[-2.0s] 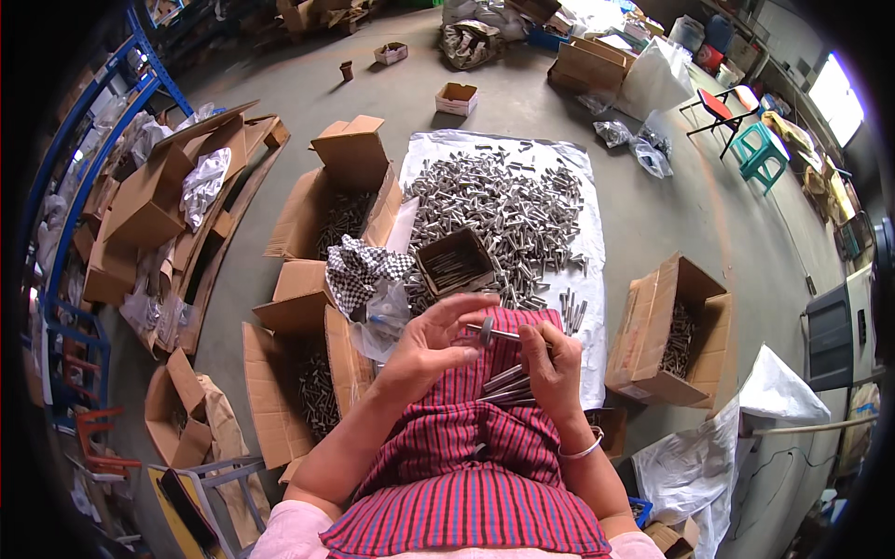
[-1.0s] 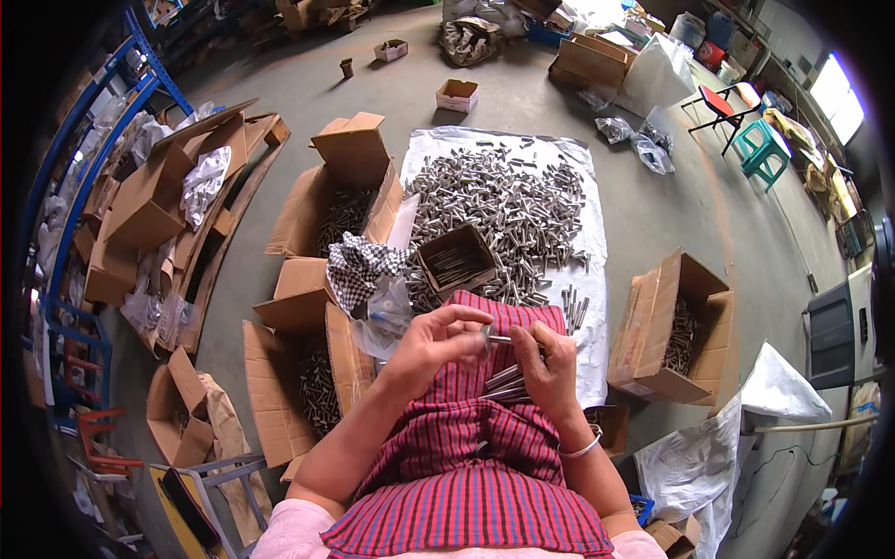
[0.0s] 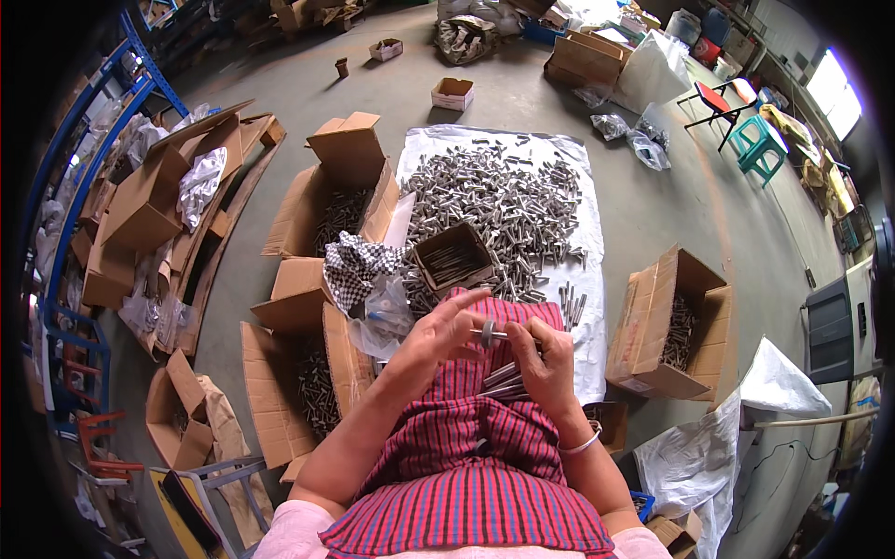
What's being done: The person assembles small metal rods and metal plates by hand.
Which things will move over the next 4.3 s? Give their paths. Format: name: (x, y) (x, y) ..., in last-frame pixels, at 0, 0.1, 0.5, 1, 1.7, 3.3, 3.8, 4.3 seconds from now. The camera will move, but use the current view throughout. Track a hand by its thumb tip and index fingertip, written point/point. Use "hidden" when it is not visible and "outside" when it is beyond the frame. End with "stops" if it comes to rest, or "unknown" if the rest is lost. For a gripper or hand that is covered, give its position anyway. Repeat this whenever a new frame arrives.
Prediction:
round metal ring plate: (487, 334) (488, 337) (496, 333) (488, 337) (484, 335) (456, 339) (425, 391) (498, 303)
threaded metal rod: (499, 335) (499, 338) (504, 334) (497, 335) (499, 334) (474, 347) (439, 392) (508, 315)
left hand: (475, 332)/(485, 296) (471, 329)/(485, 302) (480, 330)/(486, 294) (480, 338)/(488, 317) (489, 342)/(490, 319) unknown
right hand: (510, 326)/(521, 348) (509, 328)/(522, 350) (514, 328)/(525, 347) (504, 334)/(513, 346) (516, 326)/(515, 313) (485, 362)/(482, 356) (471, 383)/(468, 374) (512, 341)/(513, 337)

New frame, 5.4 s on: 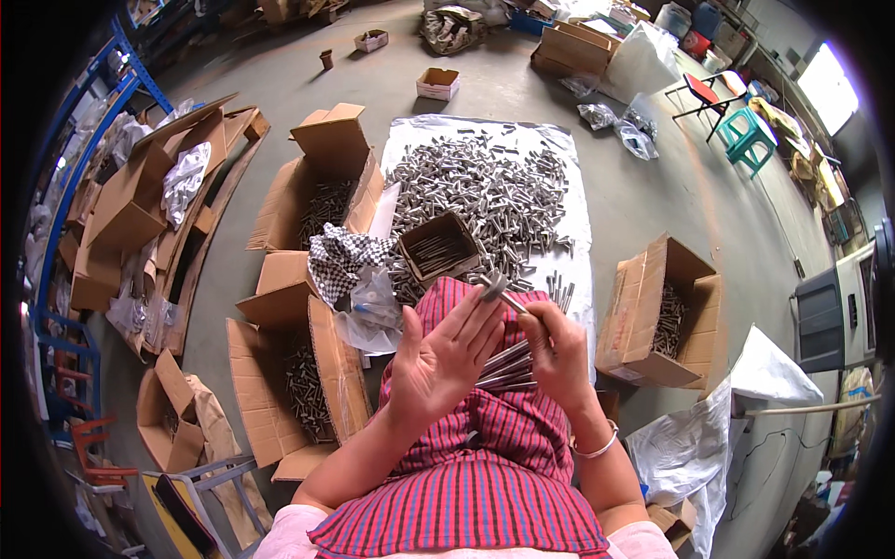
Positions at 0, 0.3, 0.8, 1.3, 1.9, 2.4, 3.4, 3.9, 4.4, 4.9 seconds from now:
round metal ring plate: (495, 288) (483, 321) (473, 329) (463, 323) (445, 334) (448, 336) (456, 335) (488, 322) (565, 286) (601, 256)
threaded metal rod: (512, 303) (504, 333) (503, 338) (493, 336) (478, 342) (482, 344) (494, 338) (519, 327) (590, 289) (613, 265)
left hand: (411, 306)/(480, 286) (477, 338)/(475, 294) (472, 322)/(473, 294) (449, 314)/(461, 307) (436, 322)/(453, 307) (443, 334)/(457, 315) (464, 348)/(466, 318) (495, 336)/(496, 305) (571, 300)/(573, 275) (605, 267)/(604, 248)
right hand: (519, 324)/(520, 322) (518, 347)/(520, 343) (512, 349)/(519, 343) (504, 347)/(509, 341) (492, 350)/(497, 345) (495, 351)/(502, 348) (507, 321)/(500, 318) (535, 305)/(523, 304) (608, 275)/(594, 273) (623, 260)/(613, 262)

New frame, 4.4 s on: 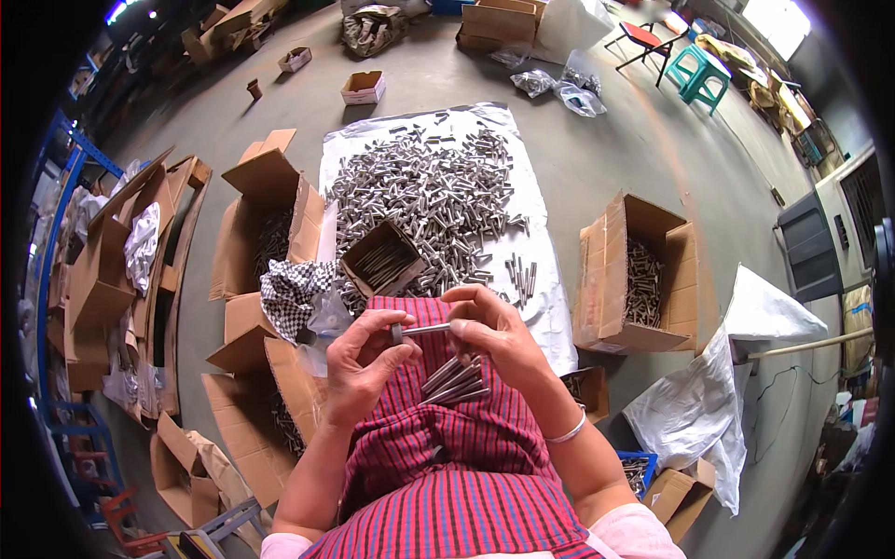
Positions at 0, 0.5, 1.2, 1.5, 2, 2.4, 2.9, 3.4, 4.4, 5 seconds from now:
round metal ring plate: (397, 334) (459, 273) (448, 246) (459, 240) (454, 231) (416, 240) (383, 264) (278, 369) (234, 431) (235, 431)
threaded metal rod: (438, 327) (487, 277) (479, 251) (482, 246) (482, 241) (526, 266) hidden hidden hidden hidden
left hand: (409, 349)/(406, 318) (467, 288)/(465, 261) (457, 256)/(455, 236) (466, 249)/(465, 231) (460, 236)/(458, 223) (422, 244)/(418, 230) (389, 270)/(383, 255) (267, 365)/(280, 353) (223, 438)/(240, 415) (228, 437)/(243, 416)
right hand: (457, 304)/(445, 302) (499, 268)/(490, 271) (496, 253)/(494, 252) (493, 239)/(490, 245) (493, 232)/(490, 236) (530, 255)/(532, 255) (476, 273)/(474, 270) (358, 424)/(364, 419) (267, 454)/(257, 441) (275, 454)/(281, 459)

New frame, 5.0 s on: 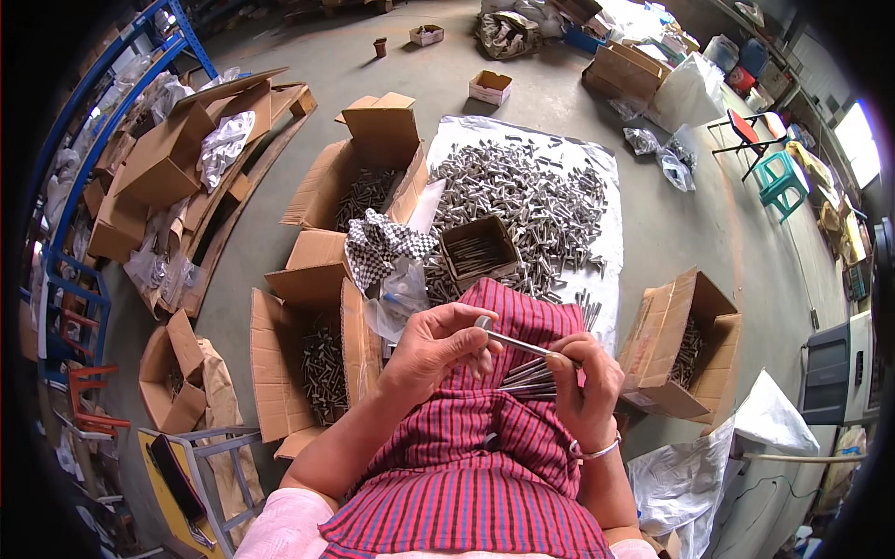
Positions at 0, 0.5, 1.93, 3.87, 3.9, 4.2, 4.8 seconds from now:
round metal ring plate: (482, 327) (498, 334) (524, 319) (548, 326) stops
threaded metal rod: (529, 347) (542, 349) (567, 333) (579, 334) (577, 336) (574, 329) (570, 326)
left hand: (479, 330)/(492, 316) (499, 334)/(510, 314) (509, 314)/(518, 298) (544, 332)/(555, 301) (545, 332)/(557, 302) (544, 326)/(552, 306) (538, 317)/(549, 300)
right hand: (549, 354)/(561, 357) (577, 332)/(564, 376) (595, 317)/(579, 361) (604, 315)/(592, 357) (603, 315)/(592, 357) (606, 311)/(594, 353) (600, 309)/(587, 352)

